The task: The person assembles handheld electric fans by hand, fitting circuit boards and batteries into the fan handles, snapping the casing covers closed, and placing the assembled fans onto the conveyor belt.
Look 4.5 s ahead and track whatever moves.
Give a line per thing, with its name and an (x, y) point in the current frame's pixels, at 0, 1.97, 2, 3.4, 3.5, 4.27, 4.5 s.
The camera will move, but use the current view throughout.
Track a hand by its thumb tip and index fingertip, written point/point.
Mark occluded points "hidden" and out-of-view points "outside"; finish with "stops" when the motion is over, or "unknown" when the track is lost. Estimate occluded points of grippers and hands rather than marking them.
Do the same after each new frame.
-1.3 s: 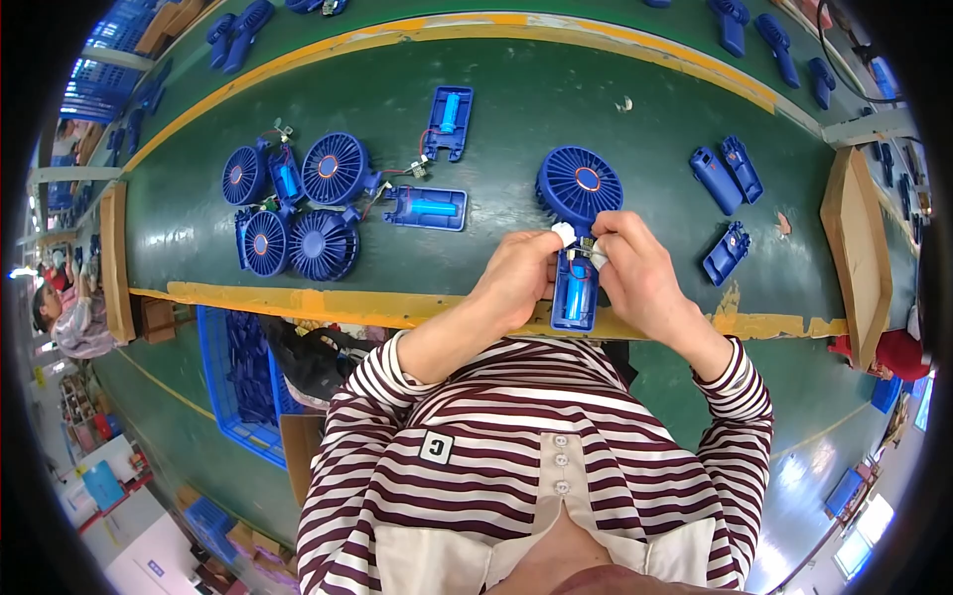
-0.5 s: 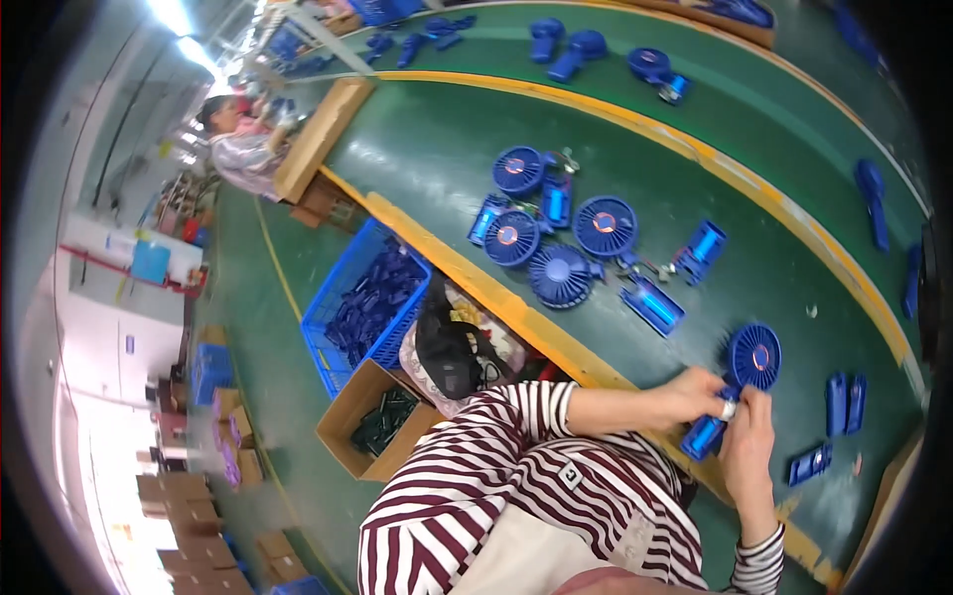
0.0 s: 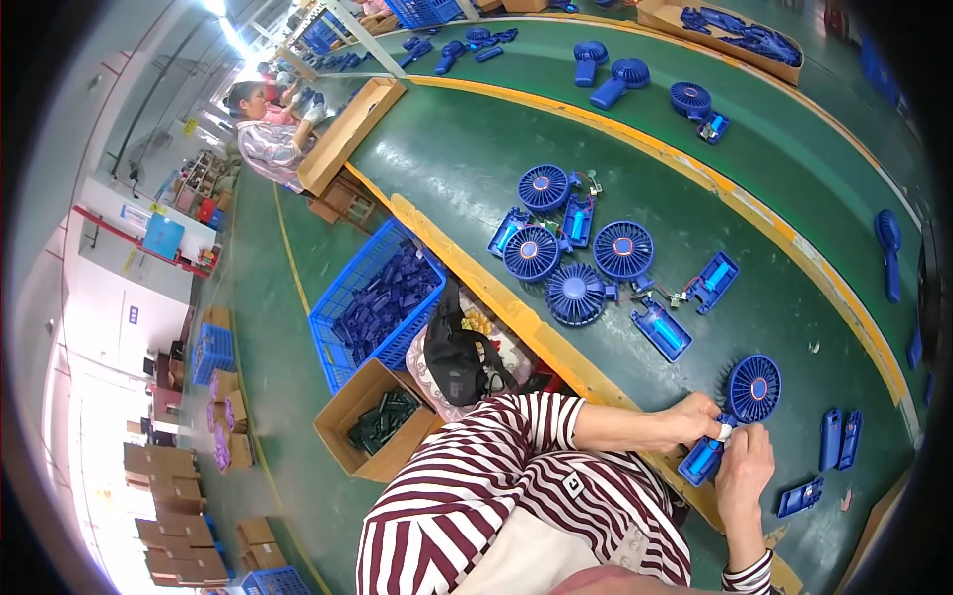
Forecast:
blue handheld fan: (740, 409) (725, 390) (725, 391) (734, 402) stops
blue handle casing cover: (829, 439) (829, 439) (829, 439) (720, 444) (719, 444) (711, 451) (716, 453)
left hand: (726, 433)/(727, 437) (714, 417)/(720, 416) (713, 416)/(718, 416) (724, 400)/(726, 424) (721, 401)/(726, 424) (723, 424)/(721, 432) (725, 430)/(730, 430)
right hand: (735, 447)/(736, 437) (765, 465)/(785, 439) (786, 464)/(805, 440) (699, 465)/(736, 445) (700, 465)/(736, 444) (694, 467)/(733, 448) (698, 455)/(711, 450)

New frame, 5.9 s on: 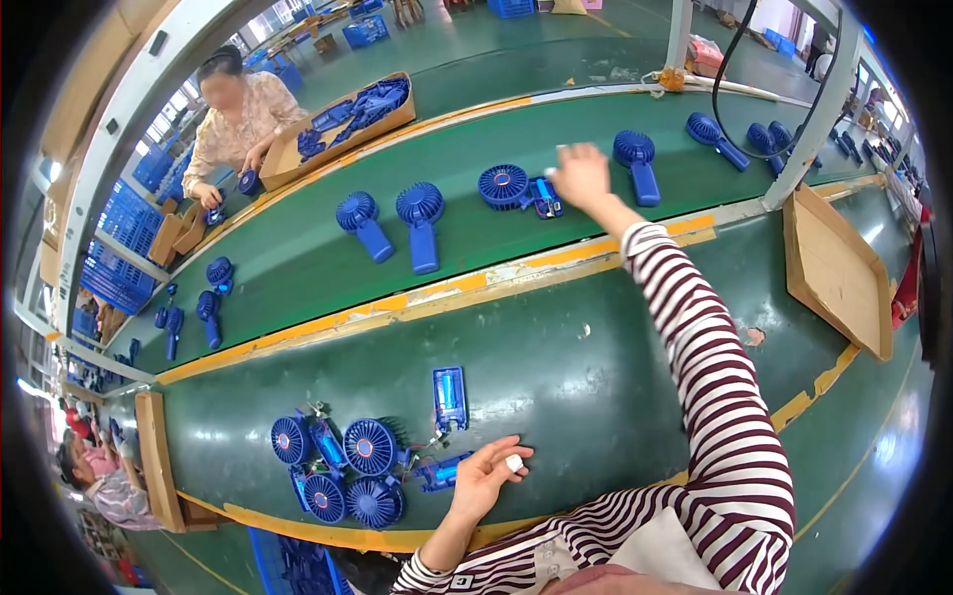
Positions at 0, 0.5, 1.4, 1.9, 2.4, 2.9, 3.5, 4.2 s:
blue handheld fan: (515, 189) (511, 219) (632, 419) (583, 448) (568, 453) (569, 463) stops
left hand: (512, 460)/(515, 437) (527, 472)/(530, 451) (579, 473)/(570, 443) (571, 478)/(574, 462) (567, 465)/(569, 458) (551, 459)/(566, 463) (553, 460)/(570, 461) (544, 458)/(562, 456)
right hand: (553, 176)/(568, 154) (504, 232)/(520, 202) (653, 402)/(626, 398) (597, 433)/(594, 412) (579, 441)/(570, 424) (579, 482)/(577, 473) (581, 491)/(577, 485) (594, 470)/(588, 464)

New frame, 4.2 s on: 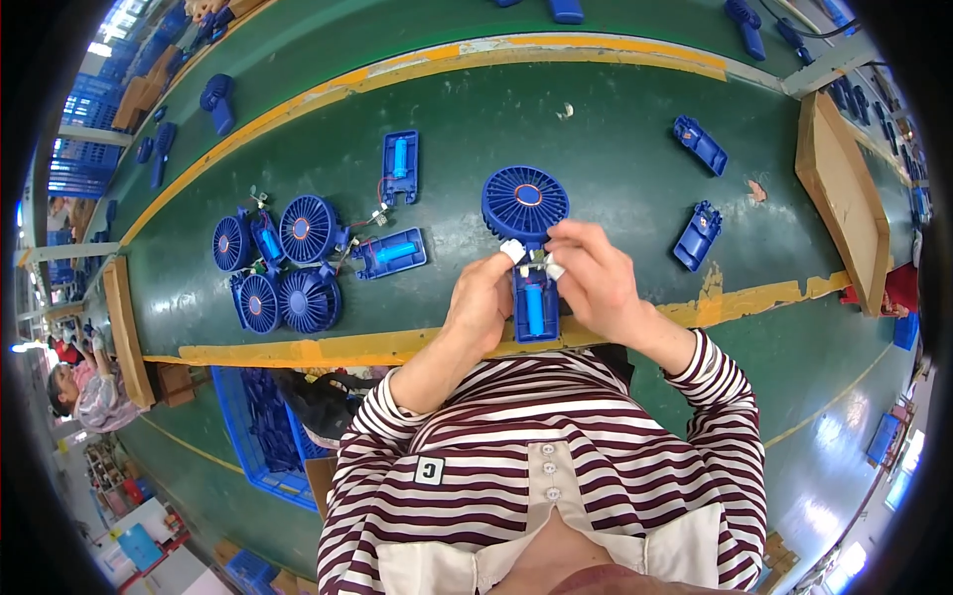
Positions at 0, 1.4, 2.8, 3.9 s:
blue handheld fan: (529, 237) (528, 230) (540, 232) (500, 218)
left hand: (507, 248)/(529, 251) (530, 257)/(542, 258) (540, 257)/(550, 255) (515, 251)/(516, 233)
right hand: (566, 268)/(560, 256) (561, 283)/(551, 260) (570, 266)/(562, 261) (564, 278)/(557, 224)

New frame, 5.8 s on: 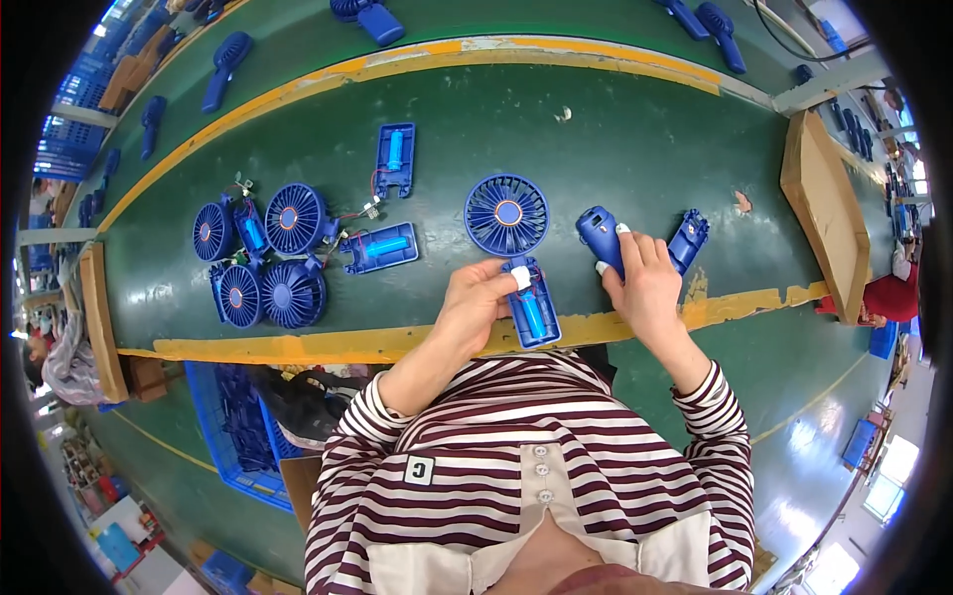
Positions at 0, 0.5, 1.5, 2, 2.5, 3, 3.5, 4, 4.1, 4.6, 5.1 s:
blue handheld fan: (515, 247) (510, 241) (509, 229) (519, 228) (519, 146) outside outside stops
blue handle casing cover: (605, 241) (534, 294) (538, 283) (547, 284) (563, 200) (624, 6) (642, 10) (642, 10) (642, 10) (642, 10) hidden
blue fan with wired open handle: (296, 219) (296, 219) (296, 219) (296, 219) (296, 219) (296, 219) (296, 219) (427, 204) (440, 206) (448, 222) (554, 231)
left hand: (521, 272)/(530, 266) (500, 248)/(530, 252) (524, 255)/(533, 251) (530, 263)/(538, 248) (531, 241)/(531, 208) (518, 266)/(525, 247) (519, 316)/(532, 298) (508, 269)/(532, 262) (505, 275)/(527, 270) (491, 293)/(512, 297) (484, 268)/(492, 270)
right hand: (610, 271)/(622, 231) (547, 319)/(560, 273) (537, 306)/(558, 268) (530, 296)/(526, 281) (554, 217)/(555, 206) (622, 23)/(637, 4) (431, 179)/(396, 161) (530, 299)/(535, 262) (518, 244)/(529, 212) (446, 206)/(466, 138) (580, 214)/(583, 169)

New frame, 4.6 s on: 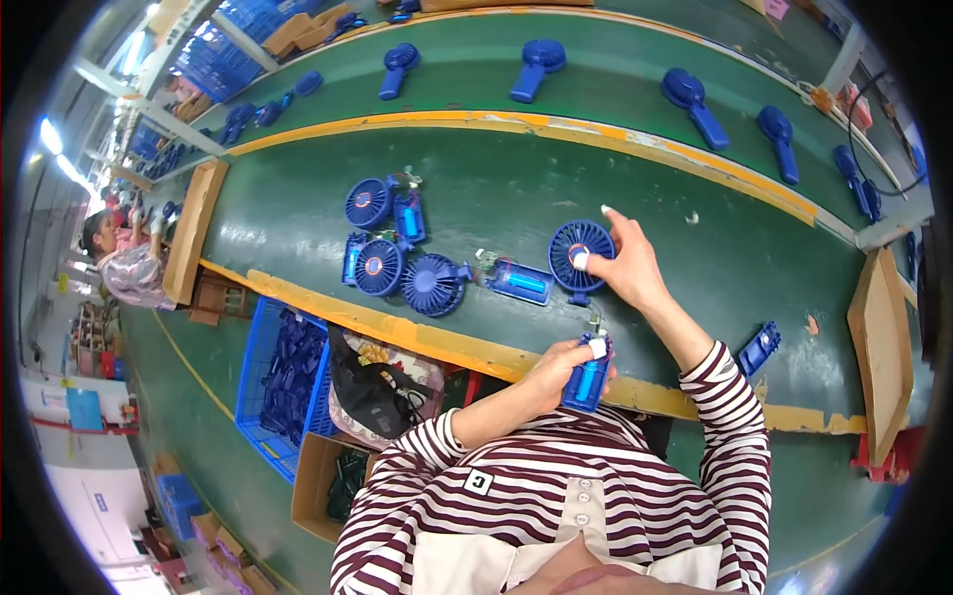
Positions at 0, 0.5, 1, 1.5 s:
blue fan with wired open handle: (582, 274) (663, 305) (634, 306) (618, 291)
left hand: (599, 342)/(611, 353) (598, 321)/(601, 327) (622, 352)/(628, 329) (614, 309)/(619, 322)
right hand: (585, 260)/(612, 211) (690, 293)/(696, 261) (653, 295)/(660, 263) (660, 315)/(678, 282)

